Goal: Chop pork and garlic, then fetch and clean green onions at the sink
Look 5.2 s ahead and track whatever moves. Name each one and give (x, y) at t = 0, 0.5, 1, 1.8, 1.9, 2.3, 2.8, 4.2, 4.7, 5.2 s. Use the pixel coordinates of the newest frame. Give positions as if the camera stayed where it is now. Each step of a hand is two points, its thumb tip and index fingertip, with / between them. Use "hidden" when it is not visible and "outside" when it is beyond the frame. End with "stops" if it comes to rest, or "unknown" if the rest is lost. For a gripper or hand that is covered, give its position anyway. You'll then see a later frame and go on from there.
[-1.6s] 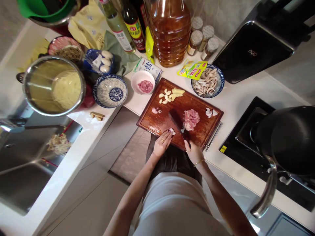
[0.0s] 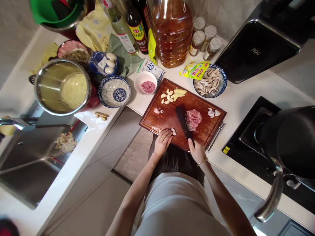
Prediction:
black cleaver: (184, 123) (175, 127) (176, 128) (174, 129) (172, 129) (174, 129) (185, 123) hidden (181, 124) (192, 121)
strip of fatty pork: (173, 132) (173, 133) (173, 132) (173, 132) (173, 131) (173, 131) (173, 131) (177, 128) (179, 128) (177, 131)
left hand: (171, 139)/(173, 133) (174, 135)/(175, 133) (174, 134)/(175, 131) (173, 136)/(174, 134) (174, 135)/(174, 134) (174, 134)/(175, 132) (171, 138)/(174, 133) (171, 135)/(173, 131) (179, 131)/(179, 130) (173, 135)/(174, 128)
right hand: (190, 140)/(189, 142) (181, 146)/(182, 148) (181, 142)/(182, 145) (181, 145)/(183, 147) (180, 144)/(183, 147) (181, 142)/(184, 145) (191, 139)/(190, 140) unknown

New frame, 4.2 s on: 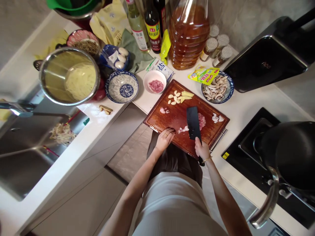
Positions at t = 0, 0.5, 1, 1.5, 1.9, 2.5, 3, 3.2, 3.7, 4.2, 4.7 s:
black cleaver: hidden (185, 126) (197, 124) (181, 127) (180, 127) (186, 125) (182, 125) (182, 124) (180, 120) (200, 123) (213, 127)
left hand: (174, 137)/(177, 133) (183, 133)/(182, 132) (177, 136)/(178, 130) (177, 136)/(178, 133) (177, 135)/(178, 133) (175, 134)/(178, 130) (179, 134)/(180, 132) (179, 134)/(180, 132) (179, 133)/(180, 131) (186, 129)/(189, 123) (190, 124)/(194, 119)

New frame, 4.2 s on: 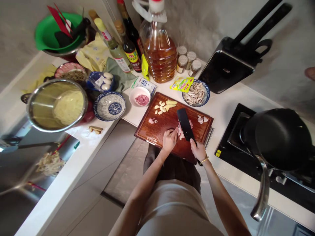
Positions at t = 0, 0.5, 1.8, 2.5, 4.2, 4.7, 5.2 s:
black cleaver: (186, 127) (196, 128) (187, 143) (156, 105) (175, 112) stops
pile of sliced pork: (181, 130) (181, 130) (186, 128) (138, 96) (140, 97) stops
soy sauce bottle with yellow label: (131, 54) (131, 54) (131, 54) (131, 54) (131, 54) (132, 53) (138, 81)
left hand: (175, 135)/(177, 128) (177, 128)/(180, 124) (190, 130)/(187, 121) (142, 96)/(143, 94) (141, 96)/(142, 95) (110, 72)/(115, 78) (95, 42)/(99, 49)
right hand: (193, 140)/(191, 145) (201, 142)/(201, 141) (190, 147)/(186, 155) (158, 112)/(156, 122) (147, 86)/(151, 87) (111, 31)/(119, 33) (116, 64)/(119, 67)

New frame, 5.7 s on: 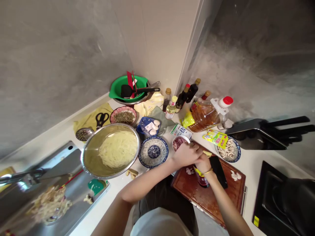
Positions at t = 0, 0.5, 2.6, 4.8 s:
soy sauce bottle with yellow label: (201, 174) (205, 174) hidden (180, 113)
left hand: (202, 159)/(197, 153) (178, 159)/(175, 163) (166, 153)/(165, 160) unknown

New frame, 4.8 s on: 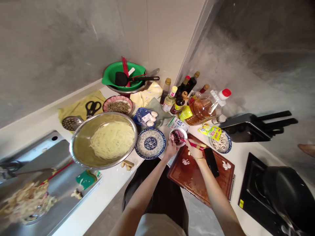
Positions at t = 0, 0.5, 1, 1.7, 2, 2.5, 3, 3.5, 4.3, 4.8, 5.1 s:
pair of red chopsticks: hidden (194, 141) (199, 142) (201, 149) (201, 149) (202, 153) (197, 156) (197, 157) (198, 153) (195, 154) (203, 149)

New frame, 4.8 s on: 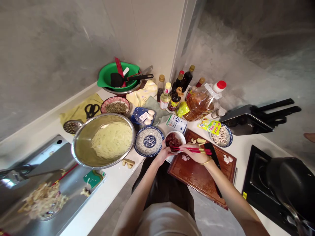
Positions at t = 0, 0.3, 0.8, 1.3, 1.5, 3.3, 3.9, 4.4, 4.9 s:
black cleaver: (214, 158) (214, 158) (214, 158) (214, 158) (214, 158) (214, 158) (218, 161) (234, 192) (219, 185)
pile of sliced pork: (174, 142) (177, 141) (176, 142) (177, 141) (177, 141) (168, 130) stops
small white bowl: (175, 143) (178, 143) (177, 143) (178, 142) (178, 142) (169, 130) stops
pair of red chopsticks: (193, 149) (200, 144) (196, 144) (201, 148) (200, 146) (171, 132) stops
right hand: (184, 147)/(180, 147) (189, 141)/(185, 139) (190, 141)/(185, 141) (191, 142)/(186, 140) (190, 142)/(186, 141) (175, 132)/(172, 127) (216, 182)/(219, 176) (227, 212)/(221, 211) (212, 202)/(208, 207)

